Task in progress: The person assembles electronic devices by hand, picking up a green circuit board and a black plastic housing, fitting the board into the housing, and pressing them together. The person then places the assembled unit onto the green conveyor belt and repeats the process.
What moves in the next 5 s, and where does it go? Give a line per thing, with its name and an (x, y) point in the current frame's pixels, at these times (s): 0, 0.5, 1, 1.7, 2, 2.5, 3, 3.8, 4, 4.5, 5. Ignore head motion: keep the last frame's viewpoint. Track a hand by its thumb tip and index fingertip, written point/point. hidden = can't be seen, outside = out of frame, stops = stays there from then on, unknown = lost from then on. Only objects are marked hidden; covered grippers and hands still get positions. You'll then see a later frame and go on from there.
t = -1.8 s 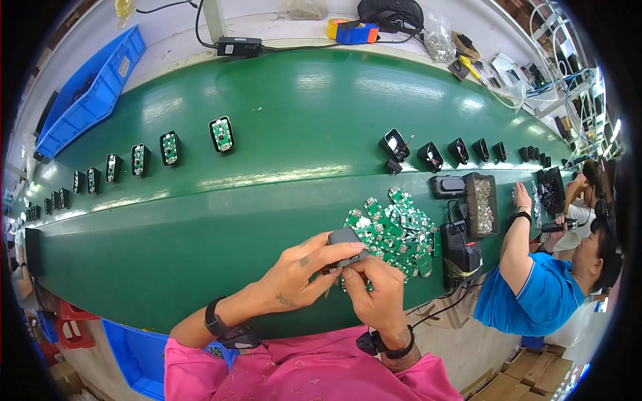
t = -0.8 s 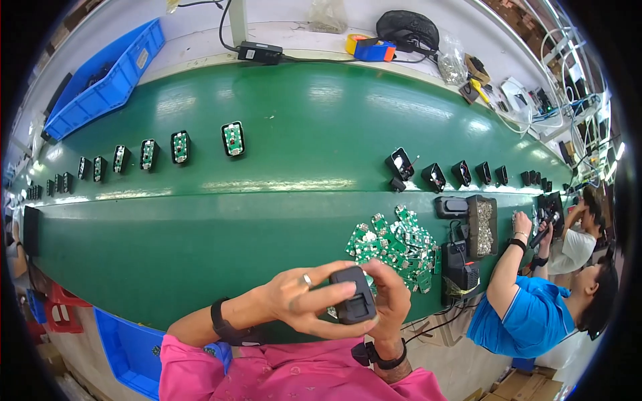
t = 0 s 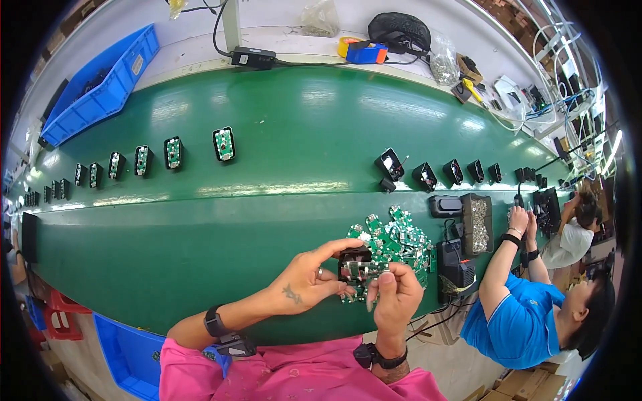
black plastic housing: (354, 263) (348, 260) (346, 262) (340, 258) (340, 263) (307, 203) (279, 154) stops
green circuit board: (363, 270) (350, 279) (348, 267) (340, 257) (340, 260) (308, 203) (279, 153) stops
black plastic housing: (390, 165) (390, 165) (390, 165) (390, 165) (390, 165) (390, 165) (390, 165) (389, 163) (374, 168) (350, 222) (350, 235)
left hand: (341, 287)/(358, 244) (338, 275)/(353, 240) (334, 268)/(352, 240) (337, 254)/(346, 237) (335, 259)/(346, 240) (304, 195)/(311, 182) (273, 146)/(275, 131) (379, 174)/(371, 143) (357, 181)/(358, 165) (345, 245)/(350, 241) (349, 259)/(360, 238)
right hand: (385, 273)/(382, 271) (357, 273)/(354, 280) (356, 266)/(360, 274) (347, 260)/(354, 235) (346, 259)/(349, 237) (363, 237)/(369, 226) (386, 192)/(387, 192) (396, 221)/(409, 220) (402, 219)/(412, 216) (368, 238)/(365, 237) (361, 248)/(361, 240)

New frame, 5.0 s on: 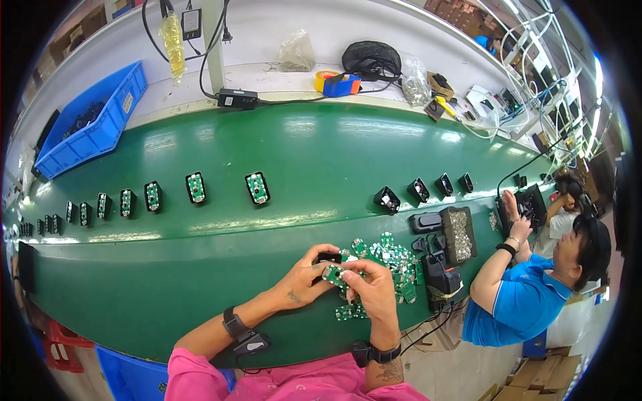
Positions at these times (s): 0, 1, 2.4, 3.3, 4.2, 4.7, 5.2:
black plastic housing: (327, 263) (329, 269) (338, 266) (332, 251) (336, 260) (340, 257) (333, 253)
green circuit board: (337, 275) (340, 266) (345, 271) (336, 255) (343, 269) (342, 269) (339, 261)
left hand: (334, 285)/(342, 265) (334, 281)/(344, 253) (335, 275)/(349, 250) (328, 266)/(333, 240) (332, 281)/(339, 252) (328, 272)/(343, 245) (324, 260)/(337, 238)
right hand: (344, 273)/(344, 266) (342, 269)/(344, 264) (348, 277)/(350, 276) (342, 260)/(344, 260) (349, 259)/(346, 270) (343, 272)/(344, 277) (342, 260)/(348, 271)

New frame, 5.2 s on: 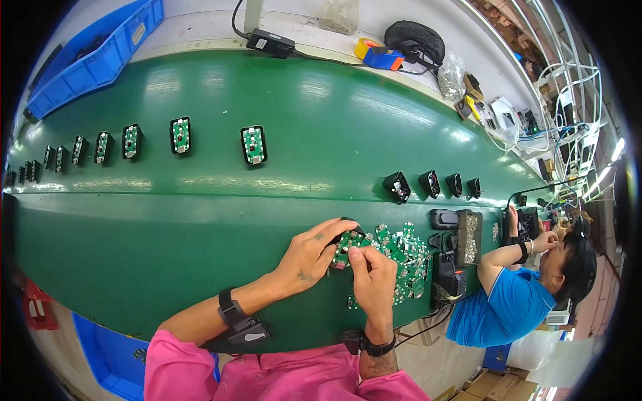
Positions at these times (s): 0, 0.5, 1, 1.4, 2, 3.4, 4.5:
black plastic housing: (344, 239) (345, 240) (346, 239) (316, 144) stops
green circuit board: (347, 248) (346, 242) (346, 240) (316, 143) stops
black plastic housing: (396, 187) (396, 187) (396, 187) (396, 187) (365, 213) (366, 230) (365, 227)
green circuit board: hidden hidden hidden hidden hidden (400, 231) (369, 236)
left hand: (331, 245)/(353, 222) (338, 238)/(349, 221) (338, 234)/(347, 218) (313, 143)/(314, 129) (369, 242)/(365, 197) (373, 245)/(367, 248) (370, 257)/(375, 211)
right hand: (353, 249)/(356, 261) (350, 241)/(359, 227) (349, 239)/(355, 221) (370, 254)/(376, 246) (374, 221)/(376, 221) (413, 239)/(409, 235) (384, 239)/(386, 232)

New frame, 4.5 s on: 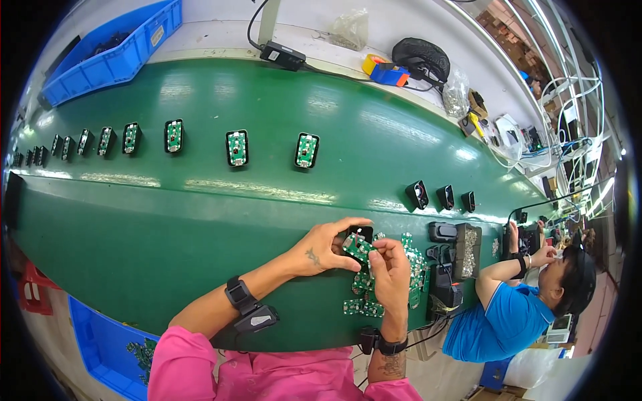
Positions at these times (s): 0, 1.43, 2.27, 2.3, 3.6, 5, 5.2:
black plastic housing: (355, 239) (360, 230) (365, 242) (365, 242) (359, 235) (363, 232) (368, 231)
green circuit board: (359, 248) (366, 242) (367, 251) (367, 251) (365, 240) (365, 237) (369, 234)
left hand: (358, 270)/(367, 223) (353, 245)/(366, 214) (356, 257)/(379, 227) (356, 257)/(379, 227) (353, 253)/(364, 217) (351, 235)/(364, 206) (355, 237)/(368, 211)
right hand: (374, 252)/(376, 244) (370, 249)/(371, 249) (366, 259)/(369, 259) (366, 258)/(369, 259) (363, 244)/(364, 244) (368, 234)/(369, 245) (370, 231)/(372, 242)

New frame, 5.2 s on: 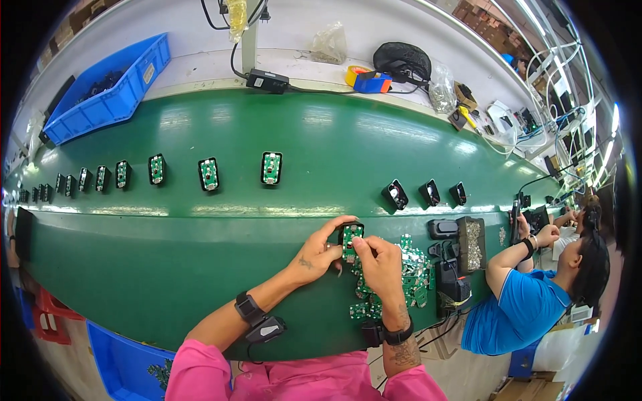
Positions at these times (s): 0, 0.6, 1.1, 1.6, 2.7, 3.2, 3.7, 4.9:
black plastic housing: (351, 239) (346, 244) (345, 240) (344, 239) (308, 182) stops
green circuit board: (352, 242) (347, 243) (346, 239) (344, 238) (308, 181) stops
black plastic housing: (395, 195) (395, 195) (395, 195) (395, 195) (389, 187) (369, 255) (346, 244) (352, 267)
left hand: (342, 247)/(352, 219) (342, 239)/(349, 224) (341, 237)/(347, 228) (337, 232)/(345, 237) (386, 200)/(372, 167) (358, 276)/(366, 234) (348, 266)/(354, 255) (355, 263)/(353, 265)
right hand: (356, 239)/(361, 251) (353, 241)/(355, 224) (346, 249)/(357, 224) (343, 269)/(358, 239) (311, 321)/(314, 314) (362, 262)/(368, 257) (372, 268)/(373, 266) (380, 295)/(381, 289)

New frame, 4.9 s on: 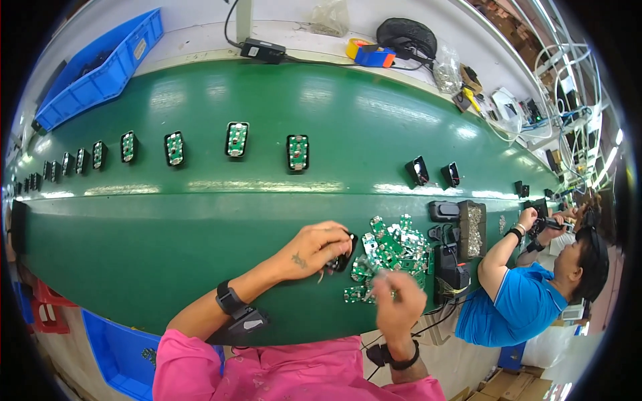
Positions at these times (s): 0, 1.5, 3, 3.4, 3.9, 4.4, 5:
black plastic housing: (341, 253) (356, 250) (354, 237) (353, 238) (349, 240) (350, 238) (344, 237)
green circuit board: (371, 267) (353, 246) (355, 248) (354, 246) (359, 251) (349, 244) (344, 239)
left hand: (346, 247)/(344, 250) (353, 252)/(363, 230) (347, 252)/(362, 230) (345, 251)/(358, 221) (343, 257)/(361, 231) (333, 242)/(356, 216) (343, 236)/(349, 223)
right hand: (373, 285)/(374, 278) (369, 253)/(369, 242) (357, 256)/(359, 256) (362, 248)/(364, 250) (363, 249)/(359, 263) (352, 250)/(354, 261) (350, 244)/(354, 247)

